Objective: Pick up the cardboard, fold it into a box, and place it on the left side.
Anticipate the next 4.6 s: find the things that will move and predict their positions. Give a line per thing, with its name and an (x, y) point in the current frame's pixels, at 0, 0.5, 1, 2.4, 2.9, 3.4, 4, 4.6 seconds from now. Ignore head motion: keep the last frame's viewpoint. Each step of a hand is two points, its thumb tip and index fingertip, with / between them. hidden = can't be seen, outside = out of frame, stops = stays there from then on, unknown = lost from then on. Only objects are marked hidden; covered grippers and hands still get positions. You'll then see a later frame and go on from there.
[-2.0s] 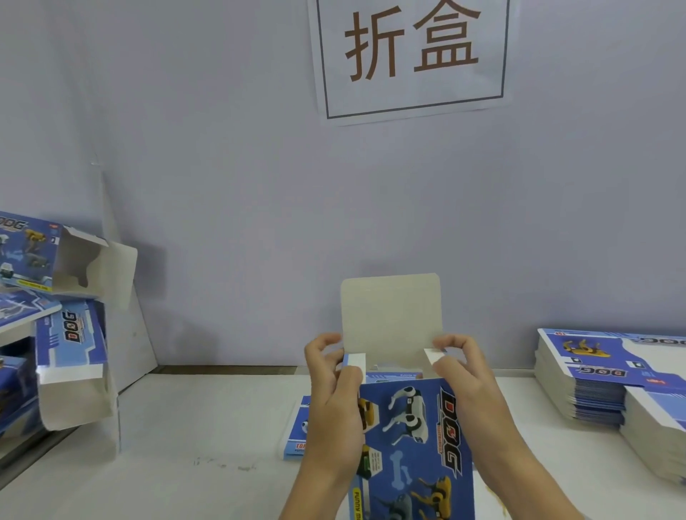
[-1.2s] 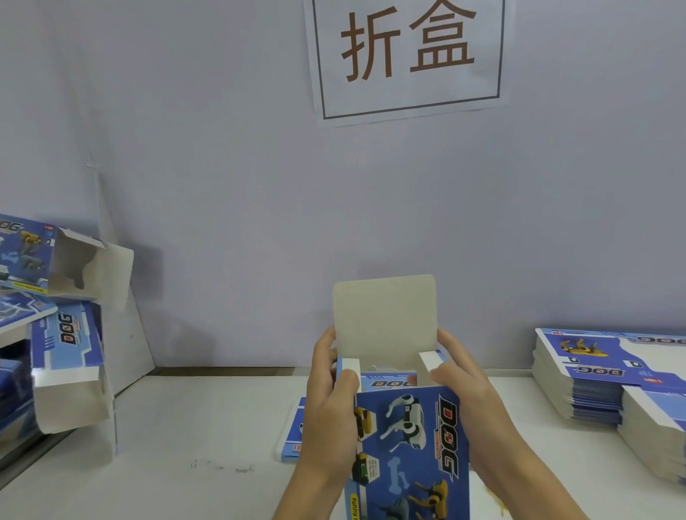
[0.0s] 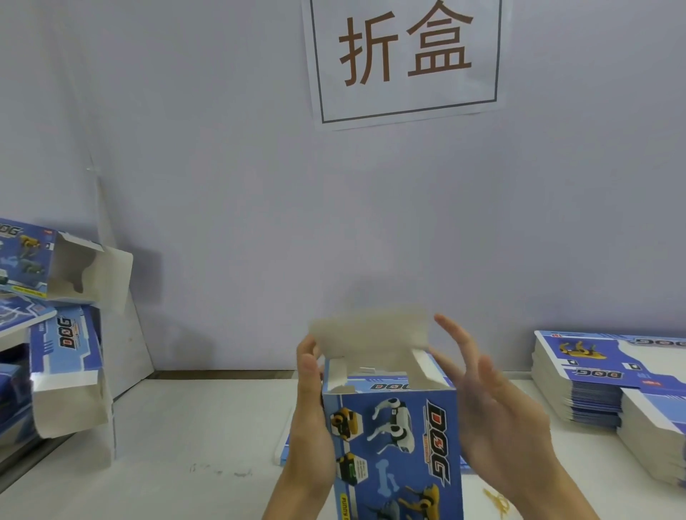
blue DOG toy cardboard box: (393, 450) (442, 395) (415, 477) (459, 418) (372, 343) (360, 258) hidden hidden
blue DOG toy cardboard box: (381, 386) (381, 386) (381, 386) (381, 386) (381, 386) (381, 386) (381, 386) (394, 419)
left hand: (315, 342)/(331, 321) (333, 347)/(357, 335) (351, 399)/(361, 393) (359, 380)/(376, 378) (300, 353)/(327, 343) (271, 316)/(286, 283) (381, 472)/(360, 414) (360, 436)/(360, 423)
right hand: (459, 367)/(432, 315) (529, 305)/(484, 298) (434, 351)/(410, 373) (545, 352)/(559, 345) (535, 357)/(520, 340) (436, 407)/(431, 389) (437, 405)/(427, 392) (450, 398)/(430, 391)

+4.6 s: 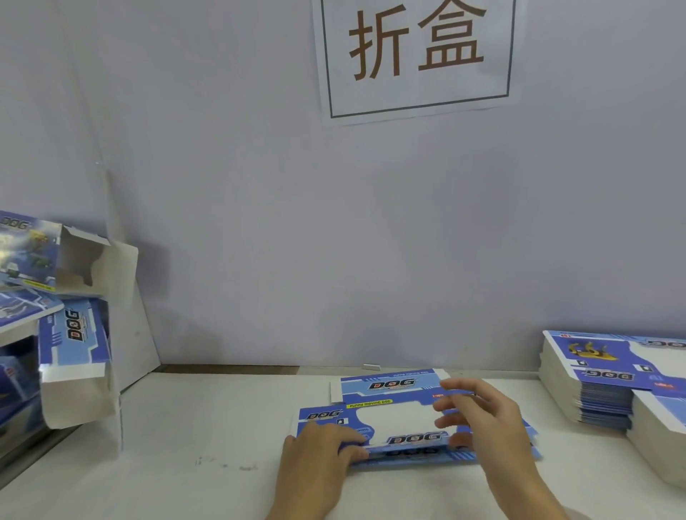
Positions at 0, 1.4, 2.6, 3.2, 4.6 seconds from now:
blue DOG toy cardboard box: (402, 416) (430, 296) (399, 345) (412, 359) (312, 367)
left hand: (366, 433)/(366, 420) (338, 341)/(328, 306) (427, 393)/(411, 347) (417, 386)/(395, 341) (271, 349)/(264, 270)
right hand: (457, 397)/(437, 390) (478, 331)/(466, 313) (405, 379)/(408, 340) (407, 385)/(412, 355) (322, 415)/(315, 368)

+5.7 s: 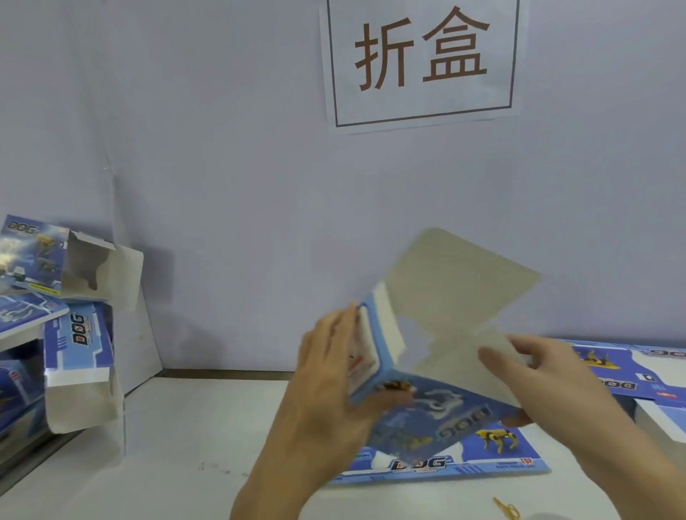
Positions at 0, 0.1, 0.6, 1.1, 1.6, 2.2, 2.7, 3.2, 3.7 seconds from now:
blue DOG toy cardboard box: (429, 386) (404, 391) (414, 386) (408, 389) (434, 365) (437, 378) (415, 411) (412, 420) (415, 430)
left hand: (414, 386)/(364, 298) (377, 366)/(331, 289) (376, 336)/(401, 345) (393, 348)/(376, 320) (438, 388)/(398, 330) (427, 361)/(374, 305) (365, 313)/(346, 267) (376, 314)/(364, 291) (341, 327)/(360, 329)
right hand: (478, 345)/(463, 361) (446, 335)/(421, 345) (435, 349)/(457, 300) (440, 352)/(445, 294) (480, 322)/(482, 297) (460, 340)/(480, 281) (432, 349)/(460, 262) (426, 334)/(428, 296) (450, 330)/(432, 332)

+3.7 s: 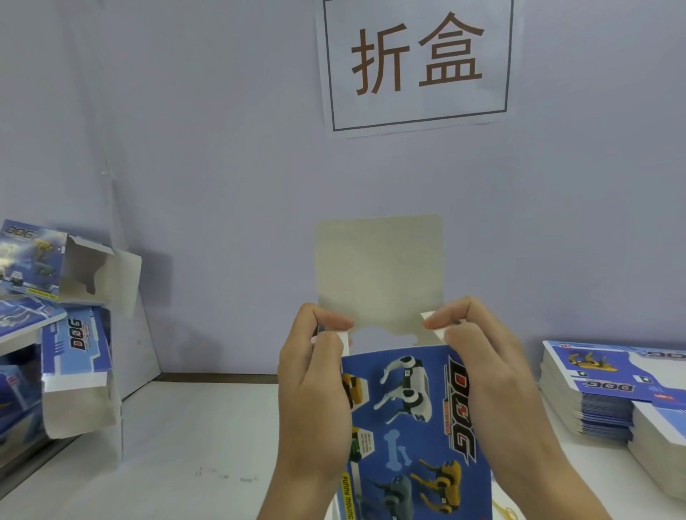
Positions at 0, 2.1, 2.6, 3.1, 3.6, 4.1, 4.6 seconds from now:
blue DOG toy cardboard box: (411, 434) (450, 470) (469, 483) (469, 484) (442, 457) (458, 408) (432, 396)
left hand: (337, 331)/(357, 333) (338, 352)/(348, 358) (379, 381)/(381, 368) (378, 388)/(382, 384) (316, 346)/(315, 349) (353, 320)/(350, 306) (391, 345)/(339, 260)
right hand: (446, 334)/(427, 336) (446, 410)/(414, 421) unknown

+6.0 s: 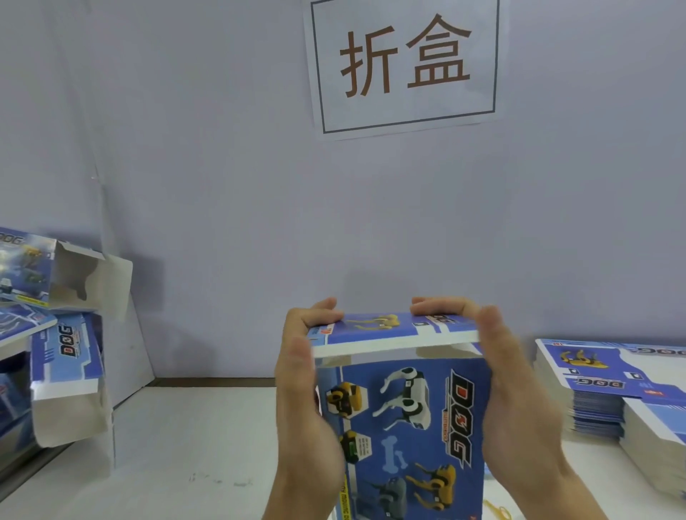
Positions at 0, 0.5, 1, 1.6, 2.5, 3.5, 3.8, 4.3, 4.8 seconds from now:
blue DOG toy cardboard box: (405, 429) (402, 425) (402, 425) (400, 424) (414, 425) (402, 421) (400, 419) (304, 335) (386, 297)
left hand: (313, 337)/(348, 320) (351, 335)/(352, 316) (357, 330)/(352, 318) (356, 356)/(353, 321) (373, 354)/(389, 344) (407, 383)/(396, 350) (406, 375)/(396, 354) (202, 325)/(217, 321) (312, 328)/(316, 322)
right hand: (479, 305)/(413, 314) (451, 319)/(429, 314) (450, 322)/(432, 312) (450, 328)/(426, 320) (465, 348)/(445, 346) (421, 363)/(401, 336) (415, 362)/(399, 345) (422, 331)/(405, 342) (414, 325)/(429, 319)

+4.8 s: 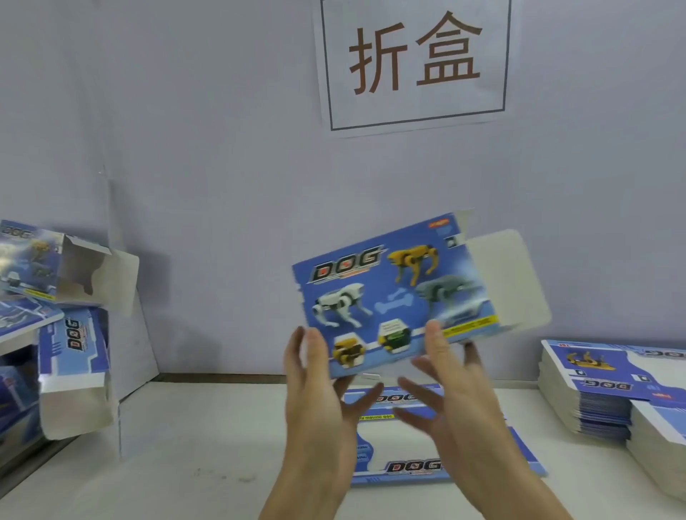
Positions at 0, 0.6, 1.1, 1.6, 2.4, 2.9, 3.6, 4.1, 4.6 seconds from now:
blue DOG toy cardboard box: (394, 295) (383, 445) (407, 469) (407, 480) (400, 471) (406, 499) outside outside (411, 467)
left hand: (320, 325)/(323, 319) (345, 342)/(326, 313) (347, 354)/(363, 360) (355, 369)/(331, 331) (325, 355)/(338, 346) (322, 364)/(337, 361) (370, 405)/(373, 392) (370, 394)/(375, 376) (398, 378)/(379, 335)
right hand: (424, 323)/(436, 317) (405, 408)/(418, 322) (438, 353)/(408, 344) (431, 369)/(432, 338) (410, 388)/(430, 331) unknown

